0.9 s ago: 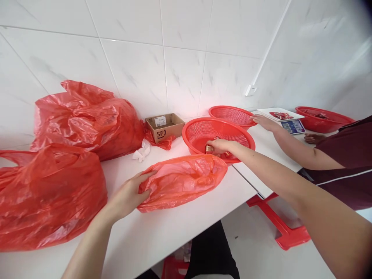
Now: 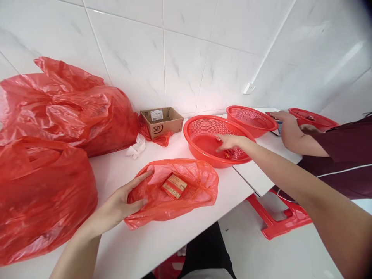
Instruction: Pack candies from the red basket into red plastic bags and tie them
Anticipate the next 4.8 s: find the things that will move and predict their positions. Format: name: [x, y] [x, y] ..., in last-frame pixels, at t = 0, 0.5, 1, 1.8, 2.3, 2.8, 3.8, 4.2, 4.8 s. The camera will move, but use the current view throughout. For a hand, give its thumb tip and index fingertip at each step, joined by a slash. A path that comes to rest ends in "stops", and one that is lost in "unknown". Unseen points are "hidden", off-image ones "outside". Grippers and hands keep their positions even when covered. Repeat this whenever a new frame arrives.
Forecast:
small red plastic bag: [174, 192] [174, 191] [173, 190] [173, 188] [174, 190] [173, 191] [173, 190] [172, 190] [167, 194]
red plastic basket: [219, 140] [219, 140] [219, 140] [219, 140] [219, 140] [223, 151] [249, 159] stops
red candy packets: [228, 152] [227, 150] [225, 149] [153, 198] stops
small dark red candy: [220, 140] [220, 140] [220, 140] [220, 140] [220, 140] [220, 140] [218, 146] [217, 147] [199, 158]

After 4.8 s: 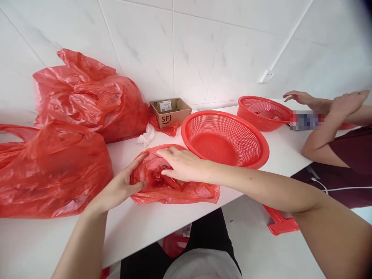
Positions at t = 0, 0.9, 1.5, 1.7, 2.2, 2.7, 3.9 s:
small red plastic bag: [172, 178] [164, 183] [169, 183] [170, 182] [162, 187] [160, 193] [162, 192]
small dark red candy: [204, 148] [167, 167] [167, 167] [167, 167] [167, 167] hidden hidden
right hand: [162, 174]/[157, 160] [211, 162]/[202, 154] [201, 167]/[202, 166] [197, 159]/[199, 162] [207, 168]/[202, 166] [171, 115]/[165, 107] [150, 149]/[147, 157]

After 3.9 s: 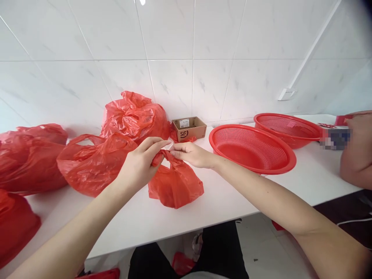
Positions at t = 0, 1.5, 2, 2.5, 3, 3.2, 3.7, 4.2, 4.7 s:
small red plastic bag: [175, 184] [184, 184] [184, 180] [180, 177] [181, 185] [180, 183] [181, 181] [173, 188] [170, 185]
left hand: [162, 154]/[171, 146] [168, 180]/[176, 172] [170, 172]/[178, 172] [156, 160]/[163, 161] [178, 157]/[172, 171] [176, 156]/[177, 167] [178, 169]/[177, 170] [173, 165]/[173, 166] [168, 156]/[167, 161]
right hand: [170, 152]/[167, 158] [191, 164]/[190, 166] [194, 154]/[193, 159] [191, 146]/[192, 148] [173, 148]/[174, 148] [186, 144]/[187, 145] [183, 167]/[177, 159] [178, 165]/[176, 167] [176, 175]/[176, 165]

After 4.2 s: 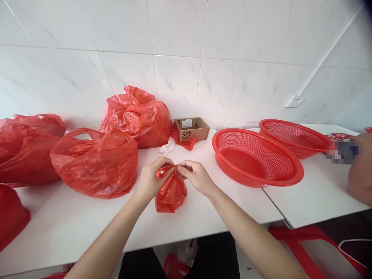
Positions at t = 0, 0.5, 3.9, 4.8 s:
red plastic basket: [295, 138] [295, 138] hidden [226, 151]
left hand: [173, 168]/[173, 169] [168, 158]/[167, 163] [247, 196]/[248, 193] unknown
right hand: [178, 167]/[175, 170] [176, 179]/[176, 168] unknown

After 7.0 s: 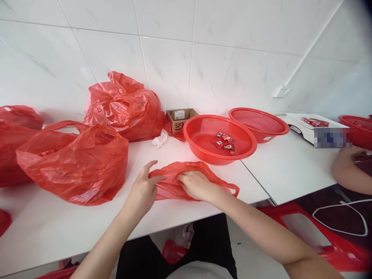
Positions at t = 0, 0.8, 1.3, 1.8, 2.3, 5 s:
small red plastic bag: [186, 180] [177, 174] [196, 191] [214, 214] [188, 185] [181, 186]
red candy packet with barcode: [218, 143] [218, 143] [218, 143] [215, 141] [195, 168] [195, 177]
dark red candy packets with white label: [229, 148] [229, 148] [229, 148] [229, 148] [229, 148] [221, 152]
left hand: [148, 182]/[161, 174] [146, 176]/[151, 164] [160, 189]/[164, 175] [170, 190]/[171, 174] [171, 179]/[164, 173] [163, 184]/[155, 166]
right hand: [186, 183]/[176, 183] [205, 186]/[189, 172] [223, 142]/[216, 133] [214, 146]/[212, 139] [195, 184]/[186, 167] [225, 159]/[217, 156]

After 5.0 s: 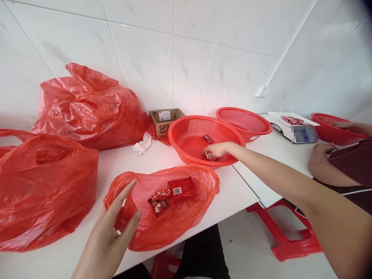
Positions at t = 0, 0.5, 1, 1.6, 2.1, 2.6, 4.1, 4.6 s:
small red plastic bag: [164, 205] [161, 207] [161, 209] [162, 212] [163, 210] [163, 209] [152, 215] [146, 211]
dark red candy packets with white label: [209, 155] [217, 157] [219, 158] [156, 203] [156, 203] [156, 203] [156, 203] hidden
small dark wrapped candy: [208, 139] [208, 139] [208, 139] [208, 139] [208, 141] [191, 158] hidden hidden
left hand: [140, 208]/[131, 183] [135, 211]/[121, 184] [133, 211]/[119, 184] [134, 215]/[115, 183] unknown
right hand: [214, 163]/[206, 160] [219, 168]/[215, 165] [221, 168]/[216, 164] [160, 184]/[153, 184] [212, 150]/[204, 142] [192, 166]/[187, 167] [217, 196]/[212, 188] [203, 91]/[207, 83]

